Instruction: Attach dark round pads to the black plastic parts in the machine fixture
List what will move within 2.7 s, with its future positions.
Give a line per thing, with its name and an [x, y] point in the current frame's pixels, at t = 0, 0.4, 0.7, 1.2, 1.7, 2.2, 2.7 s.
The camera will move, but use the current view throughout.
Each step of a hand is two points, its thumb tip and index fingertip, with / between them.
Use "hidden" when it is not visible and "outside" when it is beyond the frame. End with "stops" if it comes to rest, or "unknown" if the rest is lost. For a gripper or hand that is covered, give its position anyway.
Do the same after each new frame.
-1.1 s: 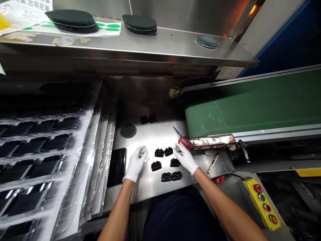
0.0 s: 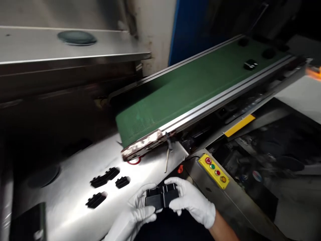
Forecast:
black plastic part: [153, 199] [243, 162] [283, 145] [282, 148] [286, 146] [290, 144] [290, 144]
black plastic part: [170, 194] [276, 168] [300, 162] [302, 162] [305, 160] [308, 159] [308, 159]
right hand: [173, 208]/[167, 184] [272, 170]/[267, 163] [296, 164]/[299, 158] [296, 165]/[300, 160] [285, 155]/[278, 158] [314, 154]/[294, 155] [312, 151]/[294, 156]

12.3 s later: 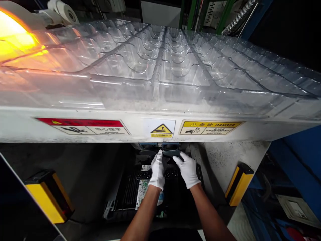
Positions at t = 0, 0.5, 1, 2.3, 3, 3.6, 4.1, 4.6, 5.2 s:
dark round pad: [171, 153] [172, 153] [171, 153] [169, 159] [169, 155] [169, 157] [169, 155] stops
left hand: [161, 149]/[166, 151] [165, 150]/[165, 152] [164, 155]/[167, 154] [168, 161]/[165, 160] [167, 157]/[166, 158] [167, 159]/[165, 160] unknown
right hand: [175, 157]/[177, 152] [174, 157]/[178, 163] [174, 157]/[174, 156] [175, 163]/[174, 164] [176, 155]/[177, 156] [176, 160]/[177, 160] [176, 156]/[176, 156] [175, 155]/[176, 155] [176, 153]/[178, 153]

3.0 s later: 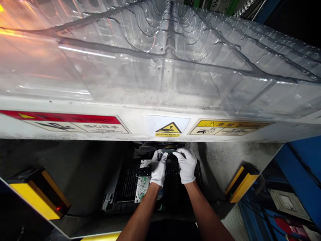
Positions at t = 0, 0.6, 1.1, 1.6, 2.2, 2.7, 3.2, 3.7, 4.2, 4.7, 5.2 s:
right hand: [177, 151]/[178, 152] [177, 156]/[178, 157] [177, 152]/[178, 152] [176, 151]/[177, 151] [177, 150]/[179, 149] [167, 154]/[161, 151] [175, 154]/[172, 156] [178, 154]/[180, 148] [175, 153]/[179, 161] [175, 158]/[183, 164] [174, 155]/[177, 156]

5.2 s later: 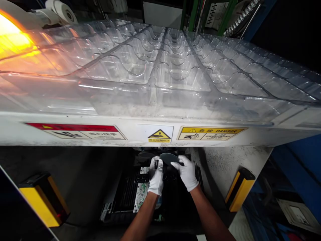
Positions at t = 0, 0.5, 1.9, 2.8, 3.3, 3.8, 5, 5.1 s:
left hand: [161, 160]/[161, 160] [162, 158]/[161, 161] [162, 158]/[162, 160] [160, 156]/[166, 155] unknown
right hand: [172, 162]/[176, 162] [174, 158]/[175, 160] [175, 157]/[176, 162] [166, 160]/[161, 159] [172, 161]/[174, 161] [174, 158]/[177, 155] [173, 157]/[176, 158] [173, 157]/[176, 158]

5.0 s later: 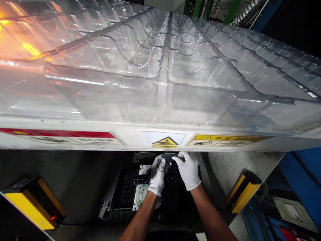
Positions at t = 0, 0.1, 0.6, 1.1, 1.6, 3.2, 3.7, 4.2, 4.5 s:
left hand: [166, 158]/[167, 160] [166, 158]/[167, 160] [165, 160]/[168, 161] [166, 160]/[167, 160] [163, 158]/[164, 161] [166, 160]/[166, 157] [167, 157]/[164, 161] [166, 158]/[163, 157] [164, 158]/[161, 154]

